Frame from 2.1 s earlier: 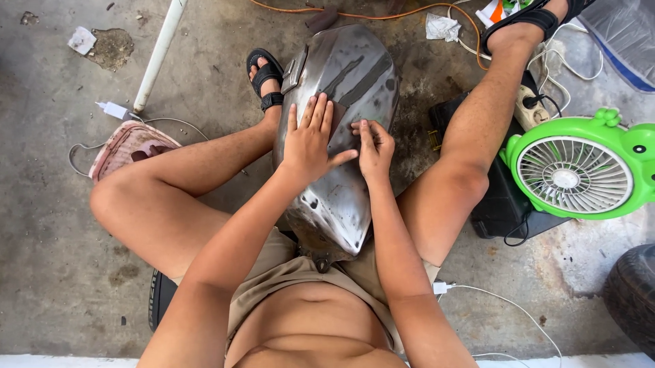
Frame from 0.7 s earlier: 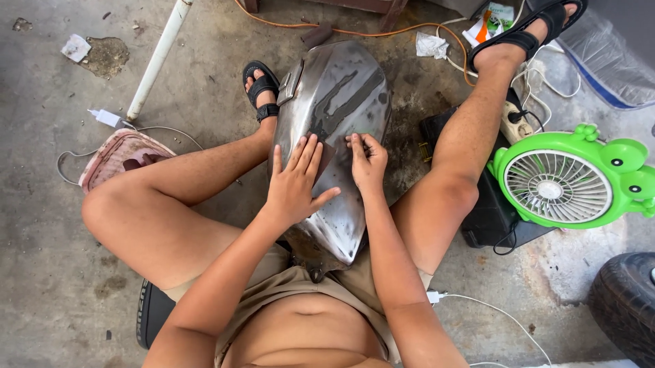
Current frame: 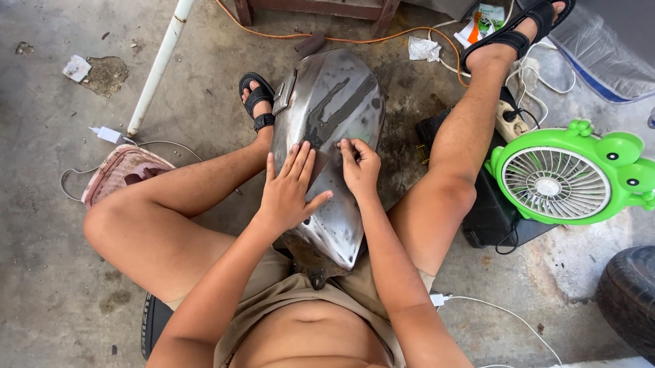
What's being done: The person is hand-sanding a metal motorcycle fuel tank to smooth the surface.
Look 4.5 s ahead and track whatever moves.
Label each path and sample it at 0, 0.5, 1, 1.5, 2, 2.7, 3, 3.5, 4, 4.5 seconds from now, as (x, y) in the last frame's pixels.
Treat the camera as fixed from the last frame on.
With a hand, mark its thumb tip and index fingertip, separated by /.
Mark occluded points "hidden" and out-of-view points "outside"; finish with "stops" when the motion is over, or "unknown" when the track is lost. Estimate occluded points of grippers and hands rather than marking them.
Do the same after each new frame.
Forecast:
brown folded sandpaper: (306, 165) (307, 167) (323, 140) (318, 146) (313, 168) (316, 149) (308, 168) (310, 157) (316, 148) (316, 143)
left hand: (332, 194)/(311, 152) (335, 197)/(315, 153) (346, 164)/(326, 123) (343, 172)/(323, 131) (336, 195)/(315, 153) (343, 174)/(319, 134) (332, 195)/(310, 155) (341, 184)/(317, 142) (343, 175)/(320, 134) (342, 168)/(317, 129)

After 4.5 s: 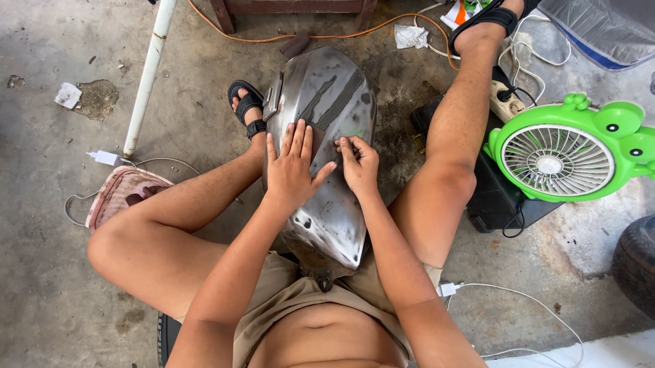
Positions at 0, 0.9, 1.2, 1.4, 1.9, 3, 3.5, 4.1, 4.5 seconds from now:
brown folded sandpaper: (306, 142) (304, 167) (305, 144) (300, 165) (296, 165) (298, 173) (300, 175) (301, 175) (299, 169)
left hand: (335, 165)/(307, 128) (335, 194)/(306, 154) (337, 169)/(306, 131) (332, 191)/(300, 152) (331, 195)/(296, 150) (330, 209)/(299, 160) (330, 206)/(301, 163) (330, 199)/(301, 160) (320, 194)/(298, 156)

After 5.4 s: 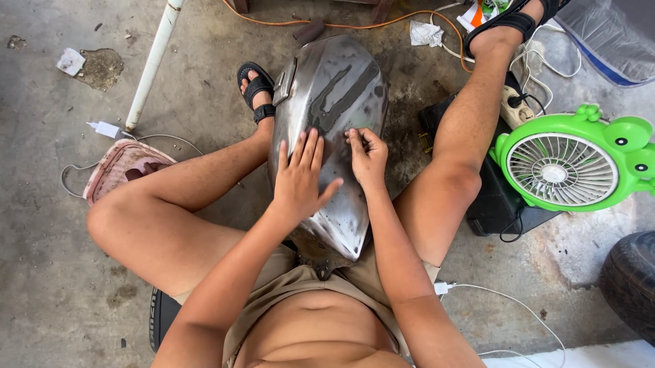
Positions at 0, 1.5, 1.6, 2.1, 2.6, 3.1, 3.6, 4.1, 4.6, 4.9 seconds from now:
brown folded sandpaper: (312, 152) (320, 155) (317, 163) (317, 158) (317, 148) (317, 146) (315, 158) (313, 169) (311, 159) (317, 136)
left hand: (342, 182)/(319, 139) (360, 199)/(329, 144) (358, 202)/(327, 148) (359, 197)/(325, 145) (359, 190)/(325, 132) (358, 189)/(326, 133) (355, 200)/(325, 147) (342, 206)/(316, 156) (348, 195)/(320, 144) (353, 173)/(326, 124)

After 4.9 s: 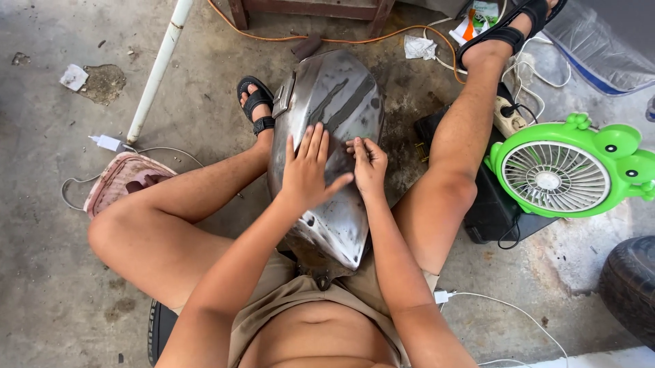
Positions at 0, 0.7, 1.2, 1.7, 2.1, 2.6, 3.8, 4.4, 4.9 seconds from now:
brown folded sandpaper: (316, 146) (310, 155) (312, 159) (286, 146) (283, 146) (303, 154) (311, 136) (310, 150) (307, 150)
left hand: (352, 182)/(325, 134) (335, 182)/(322, 143) (319, 171)/(317, 148) (288, 150)/(282, 141) (284, 142)/(280, 144) (310, 150)/(312, 149) (313, 140)/(320, 138) (312, 157)/(320, 148) (312, 154)/(320, 145)

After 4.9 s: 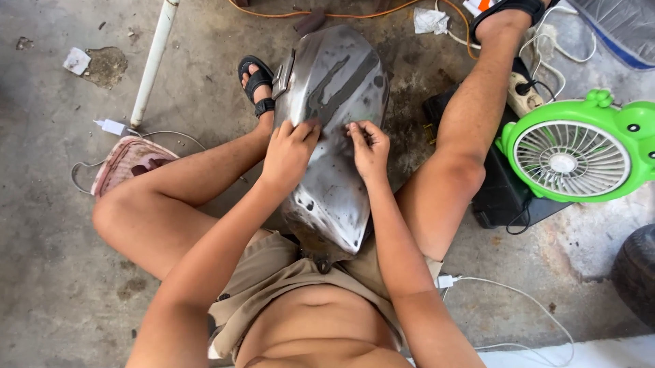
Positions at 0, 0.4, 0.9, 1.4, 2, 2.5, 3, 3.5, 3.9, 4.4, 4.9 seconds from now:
brown folded sandpaper: (306, 132) (309, 118) (309, 126) (311, 143) (312, 140) (326, 98) (324, 103) (308, 146) (319, 115) (307, 150) (316, 133)
left hand: (311, 136)/(319, 126) (312, 122)/(319, 113) (311, 132)/(321, 121) (308, 151)/(318, 140) (311, 145)/(321, 136) (331, 101)/(336, 98) (326, 110)/(332, 102) (313, 156)/(316, 143) (319, 119)/(329, 112) (306, 156)/(313, 147) (314, 137)/(325, 129)

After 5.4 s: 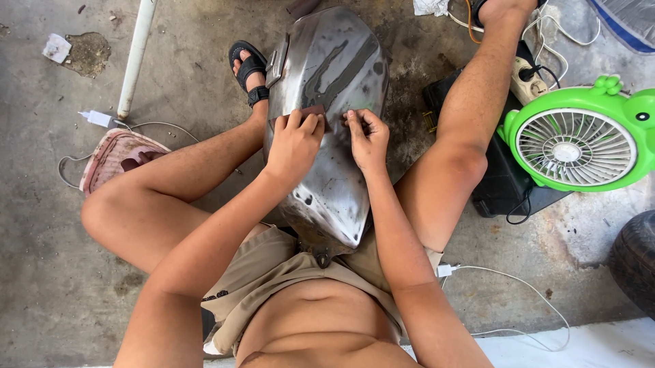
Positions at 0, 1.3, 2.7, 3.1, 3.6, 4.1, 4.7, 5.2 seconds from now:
brown folded sandpaper: (312, 119) (312, 108) (309, 122) (303, 144) (320, 111) (325, 119) (293, 150) (300, 145)
left hand: (308, 127)/(321, 116) (318, 113)/(323, 106) (313, 132)/(318, 118) (306, 156)/(312, 141) (329, 125)/(332, 108) (334, 125)/(339, 116) (282, 132)/(291, 151) (284, 135)/(297, 151)
right hand: (350, 112)/(343, 116) (352, 113)/(346, 117) (351, 113)/(345, 117) (350, 114)/(344, 118) (351, 111)/(349, 116) (360, 107)/(364, 120) (364, 107)/(367, 120) (370, 107)/(372, 120)

